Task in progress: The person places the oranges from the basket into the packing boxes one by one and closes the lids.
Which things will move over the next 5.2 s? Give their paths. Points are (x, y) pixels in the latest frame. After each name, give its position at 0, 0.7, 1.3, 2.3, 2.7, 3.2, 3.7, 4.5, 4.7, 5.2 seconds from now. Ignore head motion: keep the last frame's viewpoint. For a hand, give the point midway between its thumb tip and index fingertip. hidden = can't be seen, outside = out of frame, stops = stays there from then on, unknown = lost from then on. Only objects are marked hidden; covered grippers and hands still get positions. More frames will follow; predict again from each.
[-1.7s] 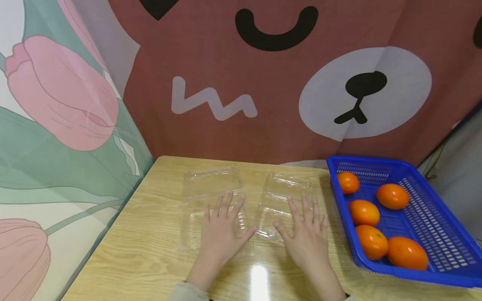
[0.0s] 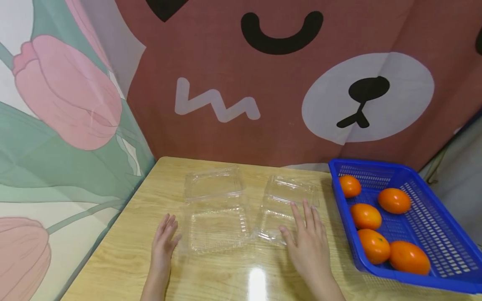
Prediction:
orange: (374, 247) (374, 247) (374, 247) (374, 247) (374, 247) (374, 247) (371, 245) (375, 237) (378, 233) (380, 226)
left hand: (171, 220) (183, 224) stops
right hand: (289, 214) (289, 216) (308, 220) (369, 221) (372, 228) (368, 235) (366, 241) (373, 232) (377, 227) (383, 219)

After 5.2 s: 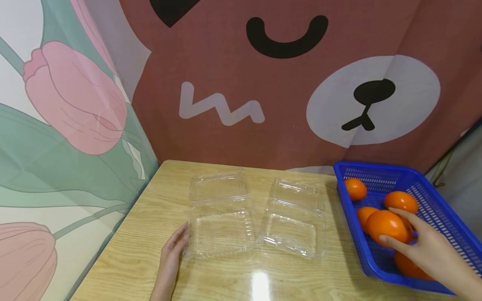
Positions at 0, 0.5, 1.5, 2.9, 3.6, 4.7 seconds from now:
orange: (389, 229) (373, 220) (311, 216) (239, 214) (219, 223) (208, 228)
right hand: (391, 222) (376, 217) (315, 210) (240, 209) (216, 219) (210, 220)

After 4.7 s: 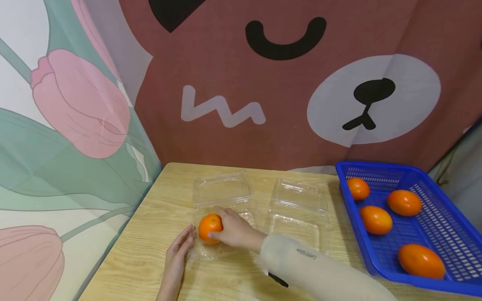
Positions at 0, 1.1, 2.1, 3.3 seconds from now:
right hand: (213, 221) (234, 233) (302, 229) (380, 220)

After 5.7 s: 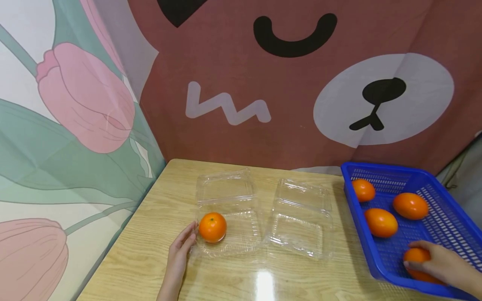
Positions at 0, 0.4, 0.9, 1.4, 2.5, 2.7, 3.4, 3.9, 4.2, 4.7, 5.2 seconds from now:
orange: (423, 264) (420, 259) (415, 246) (403, 239) (343, 239) (331, 241) (293, 233) (270, 227) (259, 224) (246, 217) (240, 216)
right hand: (415, 260) (412, 250) (408, 231) (399, 227) (341, 229) (329, 230) (290, 223) (268, 219) (256, 215) (239, 209) (232, 211)

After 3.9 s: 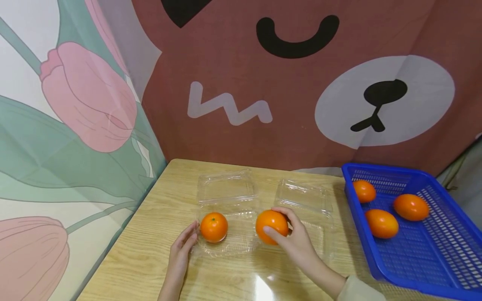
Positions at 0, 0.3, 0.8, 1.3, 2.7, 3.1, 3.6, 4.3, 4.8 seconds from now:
orange: (272, 227) (261, 224) (247, 217) (241, 216) (239, 223) (241, 224) (243, 220) stops
right hand: (270, 219) (258, 215) (241, 209) (234, 211) (231, 221) (234, 218) (242, 223) (269, 221) (302, 211)

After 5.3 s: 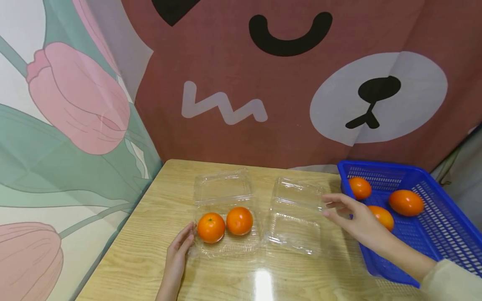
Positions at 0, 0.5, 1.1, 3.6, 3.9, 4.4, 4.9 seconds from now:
orange: (380, 218) (380, 218) (380, 218) (378, 211) (379, 202) (375, 192) (359, 190)
right hand: (325, 204) (348, 197) (371, 192) (375, 200) (380, 191) (380, 181) (364, 180)

